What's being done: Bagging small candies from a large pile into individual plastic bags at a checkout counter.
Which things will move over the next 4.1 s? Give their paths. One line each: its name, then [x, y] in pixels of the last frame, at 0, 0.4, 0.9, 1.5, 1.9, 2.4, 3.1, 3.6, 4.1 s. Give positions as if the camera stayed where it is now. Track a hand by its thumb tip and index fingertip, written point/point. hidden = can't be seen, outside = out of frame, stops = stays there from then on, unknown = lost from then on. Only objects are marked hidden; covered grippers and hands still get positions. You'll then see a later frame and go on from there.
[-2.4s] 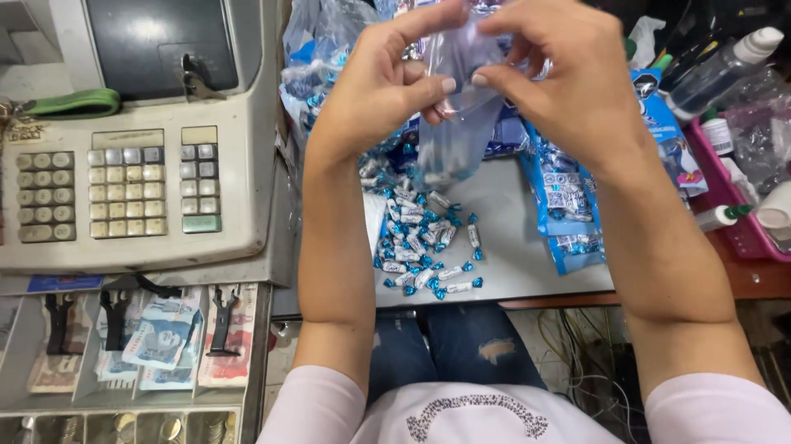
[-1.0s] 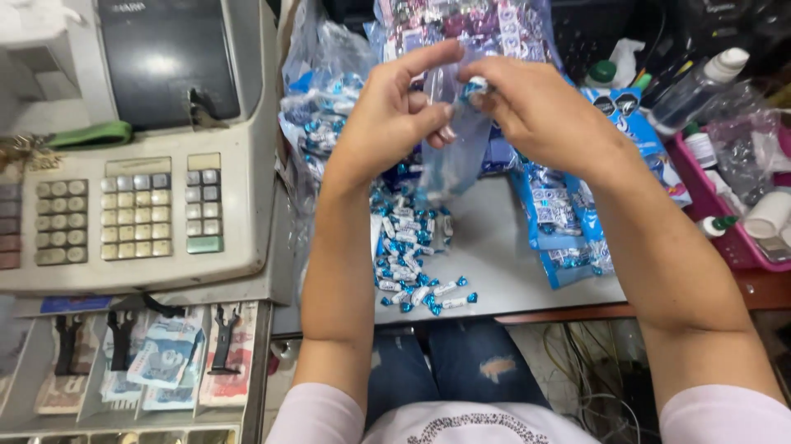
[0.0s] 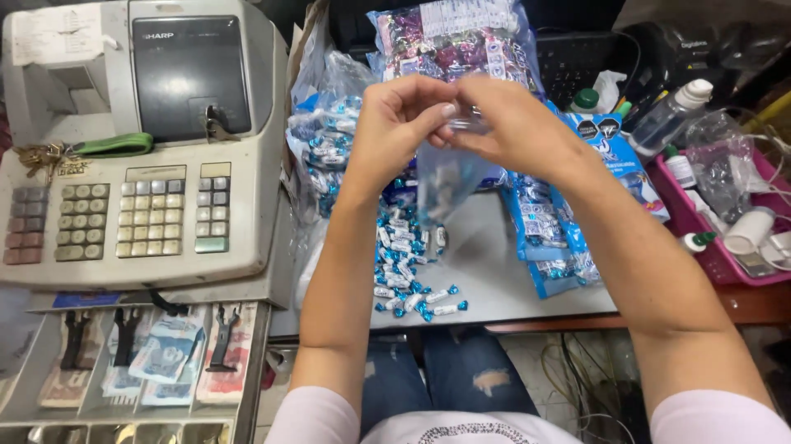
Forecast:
clear plastic bag of candies: [447, 166] [466, 223] [513, 322] [444, 299] [475, 370] [468, 354] [469, 361] [469, 377] [323, 120]
left hand: [451, 106]/[454, 89] [449, 201]/[513, 226] [466, 293]/[474, 298] [463, 340]/[453, 343] [471, 351]/[484, 335] [460, 350]/[461, 344] [475, 354]/[470, 344] [468, 355]/[470, 359] [345, 316]/[334, 297]
right hand: [451, 132]/[467, 112] [469, 236]/[485, 242] [557, 295]/[535, 314] [490, 361]/[484, 360] [485, 343]/[489, 326] [472, 356]/[484, 326] [478, 345]/[471, 343] [472, 340]/[469, 316] [335, 125]/[340, 97]

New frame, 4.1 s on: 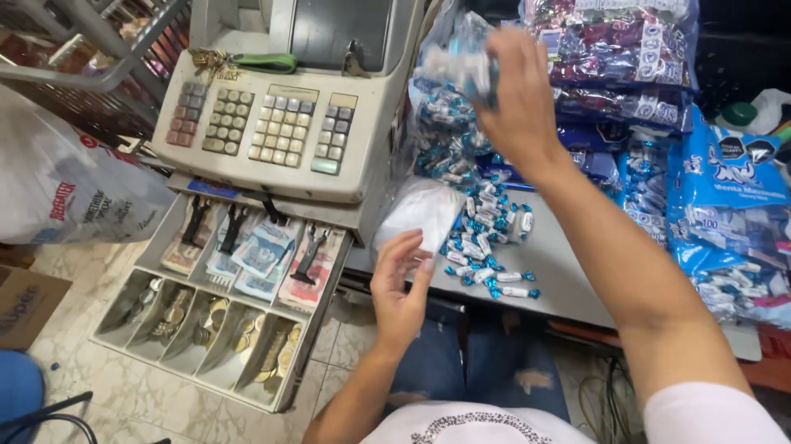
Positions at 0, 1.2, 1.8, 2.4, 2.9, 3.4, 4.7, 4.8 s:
clear plastic bag of candies: hidden hidden [454, 184] [524, 234] [516, 236] [501, 228] [543, 124] [559, 112]
few blue-and-white wrapped candies: hidden [519, 284] [509, 275] [577, 205] hidden hidden hidden hidden
left hand: [427, 260]/[421, 240] [440, 187]/[477, 172] [438, 167]/[456, 168] [495, 222]/[517, 211] [491, 234]/[524, 212] [463, 223]/[489, 207] [519, 93]/[540, 53] [538, 83]/[561, 44]
right hand: [466, 79]/[483, 50] [513, 196]/[508, 193] [515, 286]/[516, 275] [573, 205]/[585, 218] [535, 248]/[530, 241] [464, 372]/[463, 366] [531, 193]/[525, 184] [546, 186]/[537, 175]

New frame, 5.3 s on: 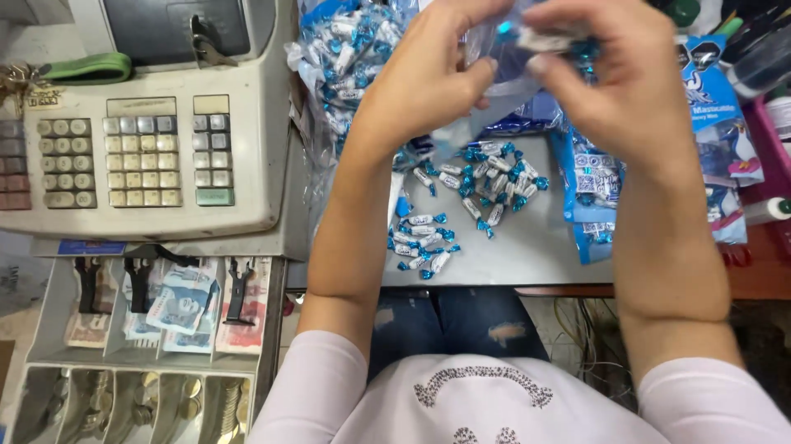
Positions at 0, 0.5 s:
clear plastic bag of candies: [492, 80] [448, 112]
left hand: [480, 65]/[523, 13] [453, 95]/[475, 65]
right hand: [547, 59]/[536, 17] [504, 119]/[493, 105]

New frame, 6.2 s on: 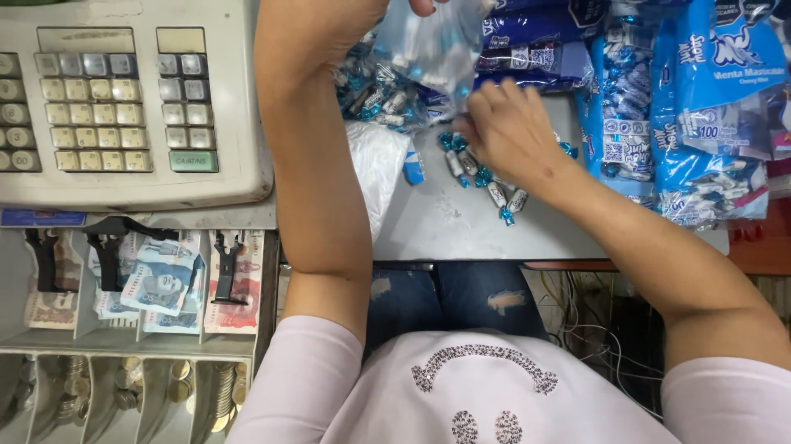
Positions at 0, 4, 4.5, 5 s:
clear plastic bag of candies: [430, 52] [494, 92] [487, 85] [501, 102]
left hand: [326, 20]/[333, 58] [516, 10]/[497, 58] [512, 1]/[497, 45] [514, 28]/[497, 75]

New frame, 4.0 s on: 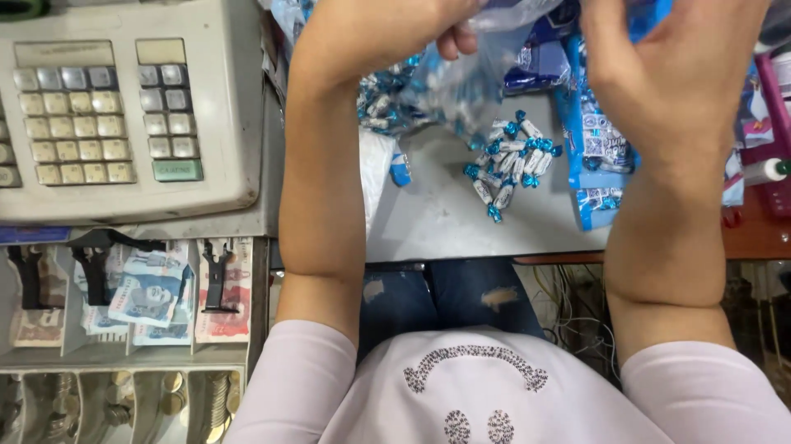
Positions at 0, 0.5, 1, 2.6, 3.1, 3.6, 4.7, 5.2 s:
clear plastic bag of candies: [467, 74] [460, 68] [475, 85] [482, 84] [482, 81] [468, 85] [490, 88] [466, 84]
left hand: outside/[468, 41] outside/[467, 27] [482, 11]/[469, 58] [514, 14]/[501, 59] [511, 6]/[498, 53] [503, 7]/[487, 53] [505, 33]/[507, 38] [491, 18]/[481, 53]

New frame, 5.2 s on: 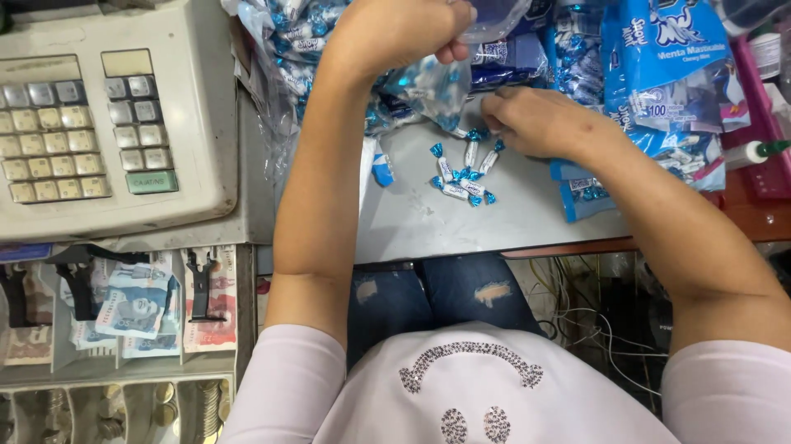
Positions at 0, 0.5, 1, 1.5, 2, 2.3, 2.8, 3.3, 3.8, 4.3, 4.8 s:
clear plastic bag of candies: [439, 84] [457, 88] [452, 70] [461, 78] [508, 95] [532, 110] [448, 216] [465, 247] [504, 244] [499, 276] [494, 272]
left hand: [458, 17]/[451, 53] [458, 30]/[457, 50] [451, 9]/outside [452, 6]/outside outside [500, 112]/[578, 170] [488, 218]/[503, 225] [504, 254]/[521, 258] [493, 279]/[497, 289] [486, 269]/[507, 259] [476, 265]/[470, 266]

